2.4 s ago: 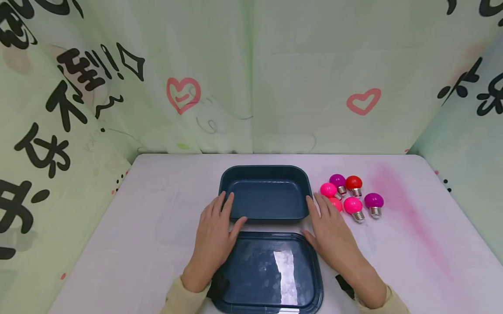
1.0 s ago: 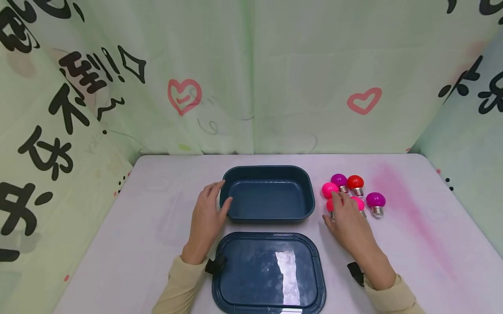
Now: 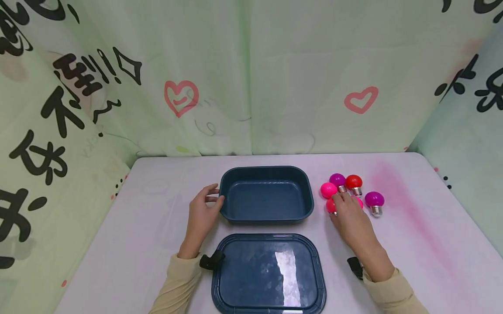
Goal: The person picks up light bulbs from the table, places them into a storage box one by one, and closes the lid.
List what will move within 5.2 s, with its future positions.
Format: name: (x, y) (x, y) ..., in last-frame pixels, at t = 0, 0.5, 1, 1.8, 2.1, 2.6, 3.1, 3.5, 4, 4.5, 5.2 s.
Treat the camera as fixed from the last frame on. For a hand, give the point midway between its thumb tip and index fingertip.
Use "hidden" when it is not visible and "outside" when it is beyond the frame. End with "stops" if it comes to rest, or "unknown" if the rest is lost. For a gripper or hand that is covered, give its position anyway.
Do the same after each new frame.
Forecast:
coral pink light bulb: (331, 206) (331, 206) (332, 206) (327, 194) (324, 189) (310, 184) (292, 185) (275, 187) (258, 189) (246, 194) (241, 201)
right hand: (335, 208) (335, 207) (335, 206) (331, 196) (328, 190) (314, 187) (295, 187) (279, 189) (263, 189) (251, 193) (245, 200)

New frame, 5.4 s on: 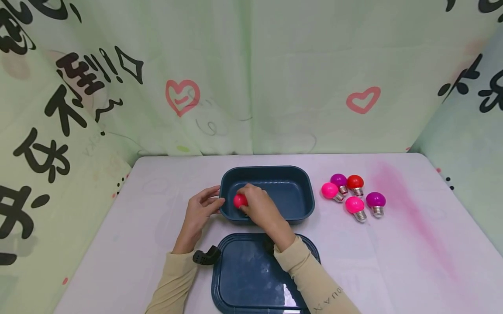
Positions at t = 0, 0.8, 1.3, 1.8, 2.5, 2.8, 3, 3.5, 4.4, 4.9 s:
right hand: (245, 200) (244, 197) (249, 195) (261, 193) (284, 190) (292, 189) (297, 187) (310, 182) (324, 183) (327, 187)

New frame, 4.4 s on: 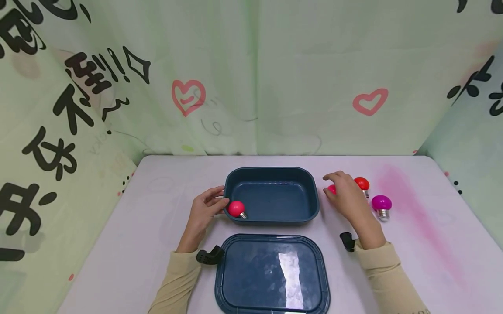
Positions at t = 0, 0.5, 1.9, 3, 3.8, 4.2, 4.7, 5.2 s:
hot pink light bulb: (332, 190) (333, 191) (329, 184) (301, 182) (280, 192) (272, 196) (264, 201) (259, 203)
right hand: (329, 185) (332, 189) (330, 182) (305, 181) (283, 191) (275, 195) (268, 198) (263, 200)

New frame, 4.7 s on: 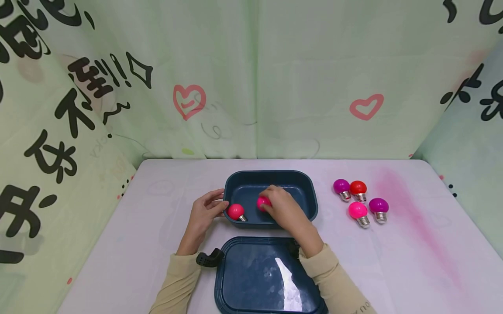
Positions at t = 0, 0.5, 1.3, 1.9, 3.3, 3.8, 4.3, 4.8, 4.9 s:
right hand: (267, 201) (262, 202) (260, 201) (271, 198) (325, 191) (340, 196) (350, 202) (355, 207) (355, 208)

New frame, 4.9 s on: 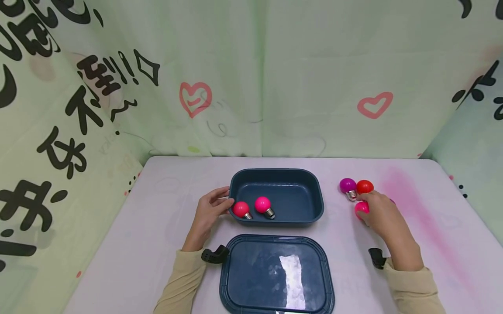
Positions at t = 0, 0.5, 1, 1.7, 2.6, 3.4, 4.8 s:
hot pink light bulb: (362, 208) (360, 208) (348, 196) (328, 189) (301, 192) (287, 200) (279, 206)
right hand: (362, 208) (360, 207) (349, 195) (330, 186) (303, 190) (288, 197) (287, 197)

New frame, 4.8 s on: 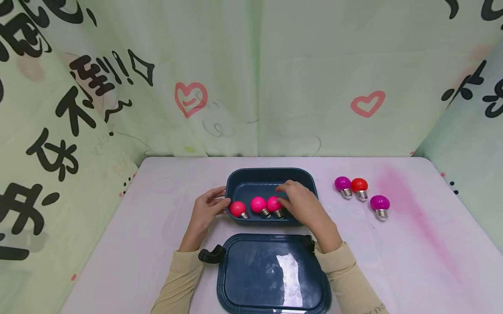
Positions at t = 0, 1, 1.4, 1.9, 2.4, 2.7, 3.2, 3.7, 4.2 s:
purple light bulb: (343, 185) (343, 185) (343, 185) (343, 185) (343, 185) (338, 184) (337, 183) (332, 177) (324, 176)
right hand: (283, 197) (311, 185) (322, 181) (334, 179) (340, 180) (339, 182) (339, 182) (333, 177) (326, 177)

